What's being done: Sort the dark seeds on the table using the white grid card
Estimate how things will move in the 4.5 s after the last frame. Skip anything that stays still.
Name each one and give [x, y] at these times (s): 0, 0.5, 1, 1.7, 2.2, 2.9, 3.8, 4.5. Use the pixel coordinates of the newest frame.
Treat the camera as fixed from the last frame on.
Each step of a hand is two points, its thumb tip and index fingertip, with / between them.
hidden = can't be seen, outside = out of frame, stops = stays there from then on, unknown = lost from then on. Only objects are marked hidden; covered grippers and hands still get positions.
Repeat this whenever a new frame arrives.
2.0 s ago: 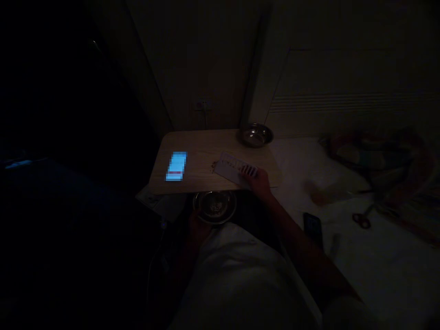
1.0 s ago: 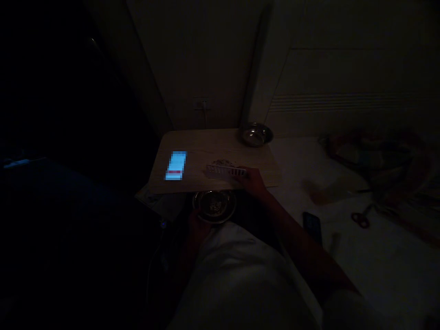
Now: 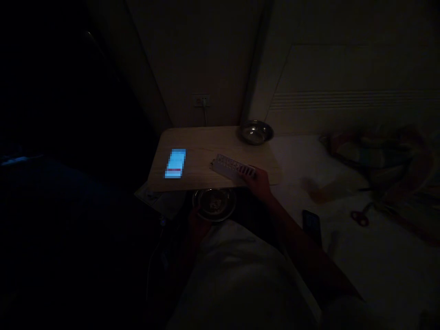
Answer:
white grid card: [234, 170] [236, 166] [236, 164] [237, 168] [238, 170] [237, 173] [232, 180] [243, 181]
right hand: [239, 174]/[239, 171] [240, 171]/[240, 168] [240, 169]/[239, 165] [243, 171]/[242, 168] [245, 175]/[244, 172] [244, 176]/[243, 174] [239, 182]/[237, 179] [249, 186]/[248, 184]

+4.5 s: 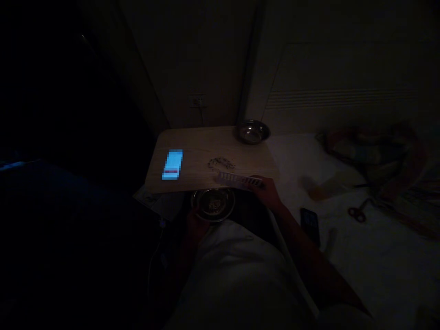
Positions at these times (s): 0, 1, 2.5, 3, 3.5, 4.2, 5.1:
white grid card: [240, 181] [237, 160] [242, 158] [237, 161] [236, 163] [239, 163] [245, 170]
left hand: [199, 206]/[203, 200] [203, 210]/[200, 205] [204, 214]/[200, 208] [204, 210]/[203, 204] [203, 208]/[204, 204] [204, 212]/[201, 206] [203, 208]/[207, 204]
right hand: [246, 185]/[245, 184] [240, 169]/[238, 163] [246, 161]/[246, 158] [241, 163]/[242, 160] [241, 166]/[241, 162] [244, 167]/[244, 163] [252, 172]/[251, 167]

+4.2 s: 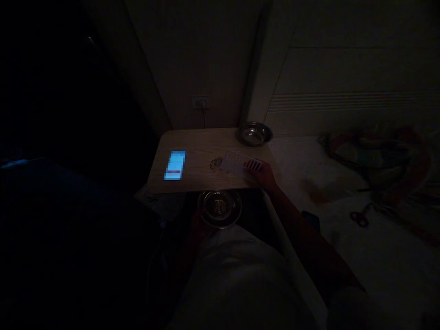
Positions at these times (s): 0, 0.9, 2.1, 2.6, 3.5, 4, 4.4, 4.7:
white grid card: [242, 165] [248, 172] [253, 176] [255, 172] [254, 167] [255, 168] [253, 169] [251, 171]
right hand: [246, 169]/[246, 165] [255, 174]/[254, 169] [259, 180]/[261, 177] [261, 177]/[261, 174] [260, 169]/[260, 166] [258, 172]/[258, 169] [257, 173]/[257, 170] [256, 176]/[255, 171]

